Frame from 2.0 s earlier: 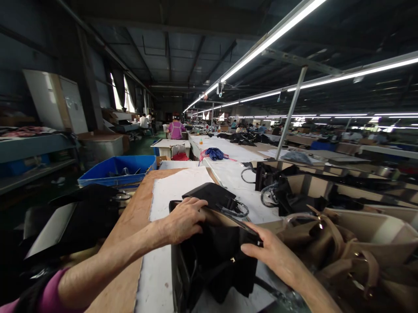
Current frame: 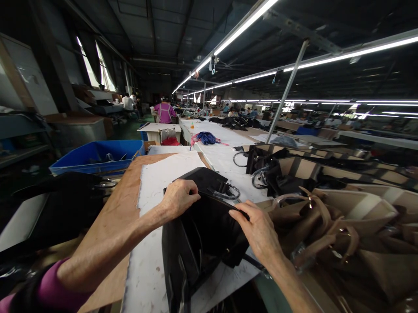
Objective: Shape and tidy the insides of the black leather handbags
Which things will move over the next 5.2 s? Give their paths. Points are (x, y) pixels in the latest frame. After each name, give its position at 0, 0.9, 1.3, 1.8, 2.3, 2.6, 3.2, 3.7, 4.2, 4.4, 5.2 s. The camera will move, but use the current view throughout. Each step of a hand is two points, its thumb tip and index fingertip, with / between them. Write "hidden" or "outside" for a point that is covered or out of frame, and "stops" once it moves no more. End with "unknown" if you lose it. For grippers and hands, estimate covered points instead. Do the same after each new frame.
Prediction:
black leather handbag with plastic-wrapped handles: (202, 239) (199, 236) (199, 236) (197, 236) (194, 243) (210, 264) (218, 274) (206, 252) (195, 259) (195, 261) (197, 255)
left hand: (196, 195)/(195, 199) (192, 196)/(191, 200) (188, 195)/(186, 199) (188, 195)/(194, 192) (188, 198)/(196, 200) (208, 200)/(218, 199) (177, 269)/(179, 244) (165, 240)/(171, 234) (168, 240)/(174, 232) (172, 232)/(175, 233) (172, 226)/(174, 230)
right hand: (233, 210)/(233, 214) (223, 200)/(226, 210) (222, 200)/(225, 210) (215, 200)/(217, 206) (195, 199)/(195, 199) (217, 208)/(215, 210) (240, 221)/(243, 230) (241, 221)/(232, 205) (205, 217)/(202, 221) (205, 213)/(206, 221) (203, 206)/(204, 210)

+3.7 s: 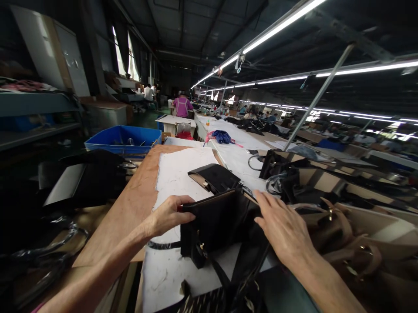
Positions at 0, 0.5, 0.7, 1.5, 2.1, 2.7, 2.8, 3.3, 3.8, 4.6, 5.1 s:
black leather handbag with plastic-wrapped handles: (225, 235) (217, 238) (218, 239) (218, 236) (220, 236) (231, 236) (231, 233) (238, 234) (238, 232) (237, 230) (239, 234)
left hand: (192, 217)/(196, 214) (197, 217)/(199, 213) (201, 211)/(201, 213) (199, 207)/(199, 211) (223, 204)/(222, 203) (223, 202)/(222, 204) (224, 201)/(227, 198) (239, 199)/(250, 196) (244, 200)/(248, 205) (246, 198)/(252, 198) (257, 208)/(264, 206)
right hand: (260, 217)/(251, 200) (227, 206)/(223, 209) (227, 202)/(227, 209) (225, 196)/(225, 200) (239, 208)/(244, 189) (271, 221)/(267, 223) (270, 220)/(269, 225) (274, 223)/(276, 230) (273, 221)/(278, 228) (274, 221)/(284, 230) (274, 219)/(281, 228)

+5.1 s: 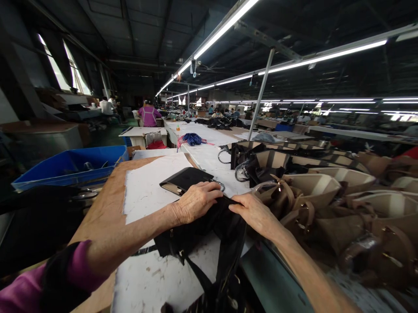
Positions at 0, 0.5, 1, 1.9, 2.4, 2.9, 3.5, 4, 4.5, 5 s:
black leather handbag with plastic-wrapped handles: (204, 233) (205, 233) (201, 233) (195, 225) (191, 225) (197, 229) (198, 227) (198, 226) (191, 228) (192, 229)
left hand: (217, 201)/(223, 197) (218, 196)/(219, 199) (217, 194)/(219, 197) (200, 192)/(207, 186) (198, 188)/(202, 187) (208, 192)/(217, 191) (208, 196)/(208, 199) (191, 199)/(197, 191) (188, 200)/(195, 194) (193, 197)/(196, 194)
right hand: (232, 207)/(238, 214) (234, 208)/(242, 214) (222, 203)/(224, 200) (219, 196)/(222, 201) (215, 199)/(216, 202) (220, 198)/(222, 200) (221, 197)/(223, 199) (220, 199)/(207, 191) (206, 197)/(203, 201) (208, 193)/(208, 198)

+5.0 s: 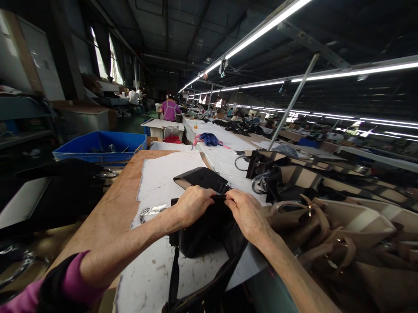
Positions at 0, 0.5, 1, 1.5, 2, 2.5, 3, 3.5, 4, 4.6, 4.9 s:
black leather handbag with plastic-wrapped handles: (208, 235) (207, 234) (206, 234) (209, 236) (216, 235) (215, 233) (214, 231) (213, 236) (215, 235) (216, 238) (216, 241)
left hand: (212, 201)/(214, 198) (211, 201)/(210, 200) (213, 199)/(212, 201) (222, 203)/(222, 203) (223, 205)/(230, 208) (220, 208)/(227, 211) (220, 206)/(232, 208) (222, 206)/(231, 207) (238, 214)/(235, 211) (234, 211)/(232, 216) (224, 209)/(224, 214)
right hand: (229, 201)/(229, 206) (228, 201)/(229, 209) (230, 198)/(230, 206) (234, 218)/(241, 198) (248, 220)/(254, 227) (246, 218)/(247, 225) (244, 213)/(250, 223) (244, 210)/(245, 217) (244, 211)/(253, 223) (239, 215)/(246, 226) (239, 215)/(250, 229)

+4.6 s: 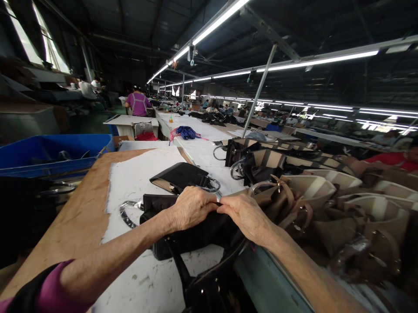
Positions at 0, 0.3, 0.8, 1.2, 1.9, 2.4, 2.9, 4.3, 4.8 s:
black leather handbag with plastic-wrapped handles: (197, 237) (197, 241) (193, 238) (190, 244) outside (203, 235) (175, 241) (182, 249) (186, 249)
left hand: (214, 205)/(212, 210) (204, 205)/(204, 210) (155, 206)/(161, 209) (146, 212)/(150, 212) (205, 240)/(216, 220) (162, 235)/(163, 197) (127, 207)/(146, 193) (184, 199)/(182, 204) (183, 197)/(182, 200)
right hand: (218, 207)/(226, 217) (218, 208)/(230, 219) (218, 205)/(232, 217) (214, 212)/(217, 211) (213, 227)/(206, 224) (256, 216)/(258, 223) (203, 257)/(205, 258) (225, 217)/(227, 219) (230, 218)/(228, 218)

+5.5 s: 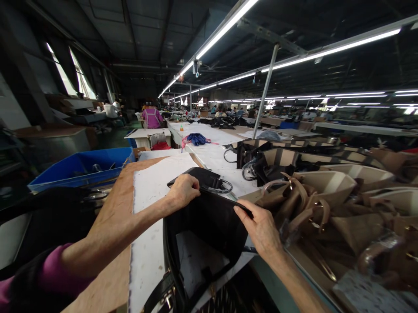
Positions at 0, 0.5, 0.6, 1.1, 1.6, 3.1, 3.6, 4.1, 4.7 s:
black leather handbag with plastic-wrapped handles: (204, 237) (202, 235) (201, 236) (201, 235) (200, 235) hidden (216, 268) (209, 246) (202, 247)
left hand: (197, 192)/(198, 194) (197, 193)/(200, 195) (197, 193)/(199, 195) (196, 192)/(198, 195) (196, 200)/(198, 185) (183, 227)/(182, 205) outside/(187, 265) (149, 246)/(165, 225) (151, 249)/(166, 234)
right hand: (237, 208)/(235, 203) (232, 204)/(235, 209) (227, 202)/(229, 208) (211, 195)/(212, 200) (207, 194)/(212, 197) unknown

